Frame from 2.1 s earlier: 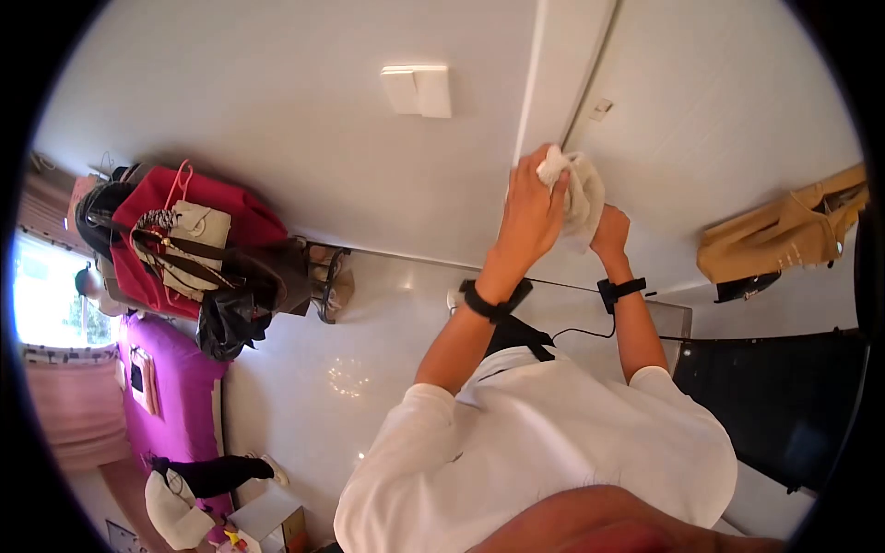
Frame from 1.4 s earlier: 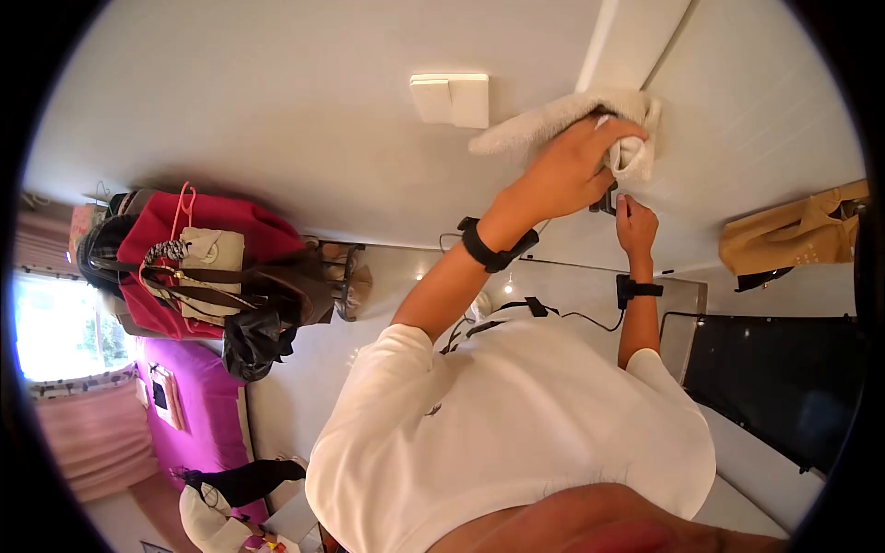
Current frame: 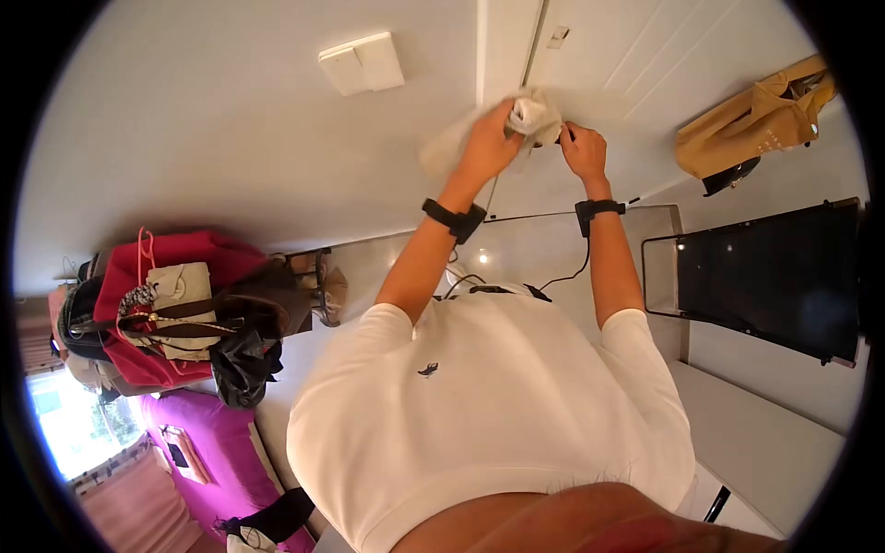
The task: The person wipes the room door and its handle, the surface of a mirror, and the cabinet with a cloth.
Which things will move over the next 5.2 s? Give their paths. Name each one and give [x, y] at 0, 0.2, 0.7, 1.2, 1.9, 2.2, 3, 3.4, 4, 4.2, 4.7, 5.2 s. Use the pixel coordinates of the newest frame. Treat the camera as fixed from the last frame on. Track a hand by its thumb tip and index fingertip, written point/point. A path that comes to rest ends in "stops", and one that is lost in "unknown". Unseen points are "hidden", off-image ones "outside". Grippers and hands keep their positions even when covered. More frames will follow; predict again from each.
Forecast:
off-white cleaning cloth: [514, 122] [507, 145] [569, 137] [677, 96] [606, 85] [552, 111] [485, 136] [500, 158] [610, 134] [591, 133] [588, 145] [614, 146]
left hand: [523, 130]/[521, 104] [520, 152]/[518, 132] [580, 163]/[584, 135] [592, 159]/[598, 134] [597, 146]/[595, 127] [586, 171]/[583, 157] [463, 143]/[467, 141] [501, 177]/[503, 178] [593, 151]/[593, 136] [591, 159]/[586, 139] [586, 158]/[574, 143] [588, 157]/[573, 144]
right hand: [558, 122]/[563, 136] [559, 123]/[565, 137] [544, 168]/[554, 133] [667, 81]/[690, 63] [635, 80]/[644, 63] [566, 94]/[597, 87] [495, 152]/[514, 130] [509, 178]/[525, 151] [594, 144]/[604, 131] [561, 155]/[567, 142] [551, 168]/[563, 149] [627, 139]/[648, 130]

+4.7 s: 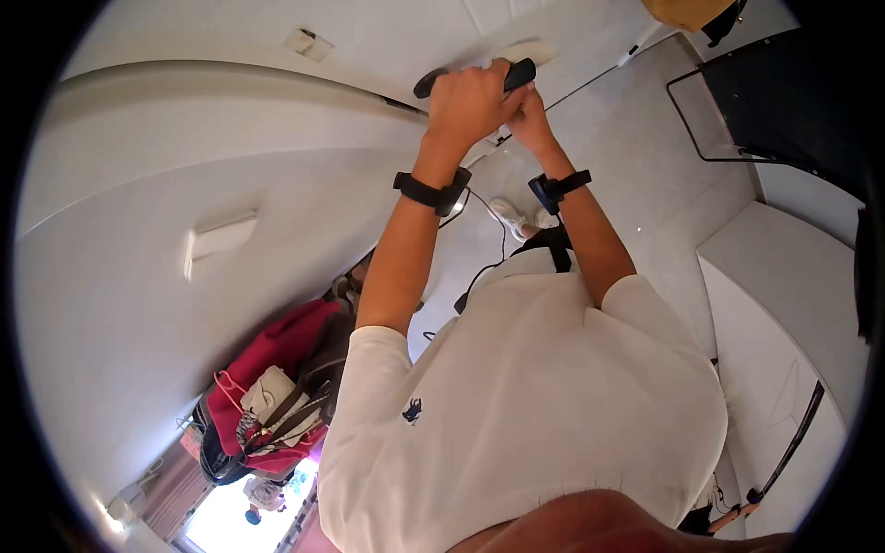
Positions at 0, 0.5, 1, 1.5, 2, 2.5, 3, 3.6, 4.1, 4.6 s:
off-white cleaning cloth: [527, 53] [555, 44] [520, 82] [569, 28] [554, 70] [519, 90] [595, 37] [629, 26] [488, 111] [563, 75]
left hand: [522, 92]/[495, 82] [523, 89]/[494, 85] [516, 87]/[491, 84] [500, 84]/[491, 83] [505, 88]/[493, 84] [500, 87]/[488, 82] [509, 93]/[483, 85] [489, 94]/[474, 92] [501, 73]/[475, 81] [500, 70]/[476, 85]
right hand: [502, 105]/[499, 76] [566, 26]/outside [470, 102]/[500, 62] [558, 28]/[582, 19] [563, 79]/[576, 70] [494, 91]/[499, 85] [580, 30]/[569, 32] [617, 32]/[616, 23] [498, 138]/[490, 135] [551, 72]/[564, 73]

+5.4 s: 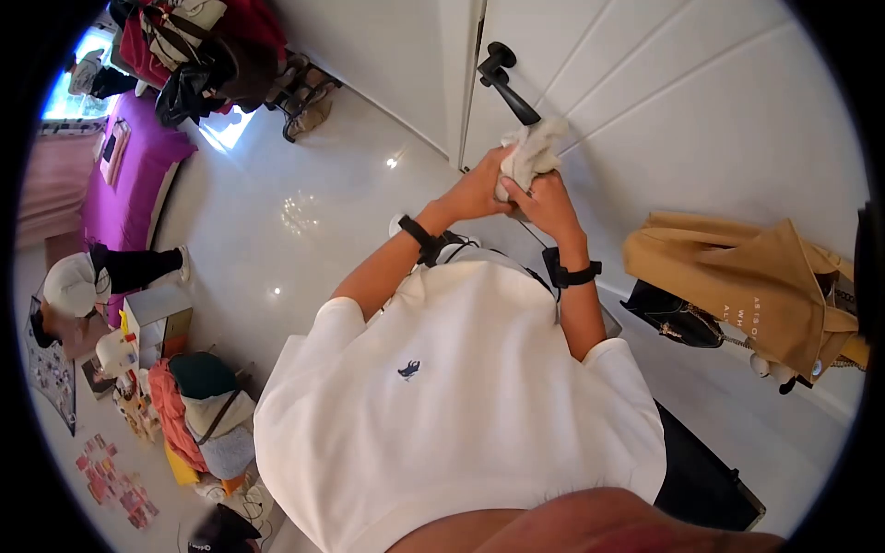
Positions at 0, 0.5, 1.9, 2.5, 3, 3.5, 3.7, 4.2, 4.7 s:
off-white cleaning cloth: [531, 152] [473, 118] outside [453, 60] outside [453, 26] outside [430, 0] [449, 23]
left hand: [516, 199]/[521, 153] [486, 127]/[490, 117] outside [467, 64]/[462, 45] outside [443, 8]/outside outside outside [455, 29]/outside
right hand: [513, 179]/[519, 174] [514, 96]/[515, 88] [482, 77]/[498, 85] stops

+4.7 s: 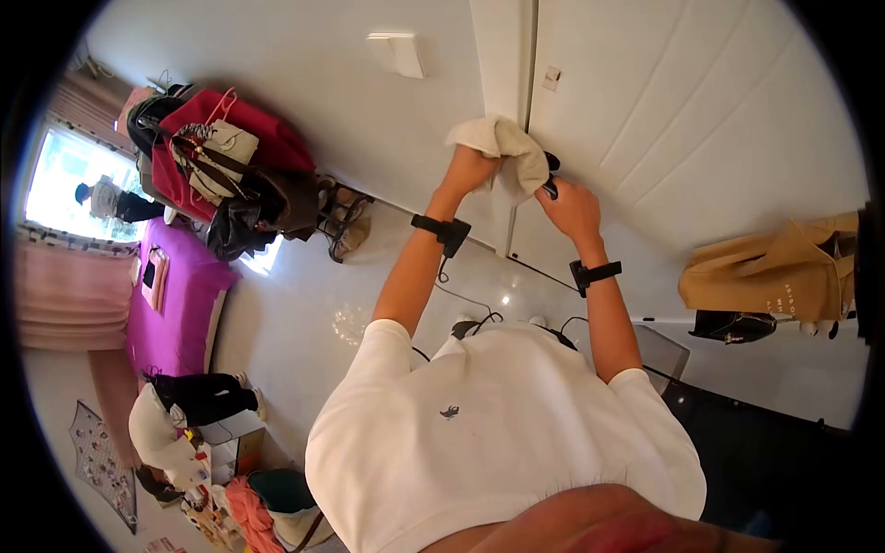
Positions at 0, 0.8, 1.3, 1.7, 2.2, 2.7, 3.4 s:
off-white cleaning cloth: [503, 147] [488, 164] [514, 184] [510, 185] [506, 182] [456, 147] [422, 212]
left hand: [509, 150]/[502, 118] [495, 173]/[502, 155] [516, 182]/[522, 166] [508, 186]/[504, 169] [513, 201]/[516, 182] [464, 164]/[462, 138] [359, 239]/[356, 220]
right hand: [537, 187]/[552, 190] [537, 186]/[554, 194] [535, 188]/[551, 193] [536, 187]/[548, 194] [535, 187]/[545, 197] [532, 192]/[551, 190] [443, 226]/[440, 204]

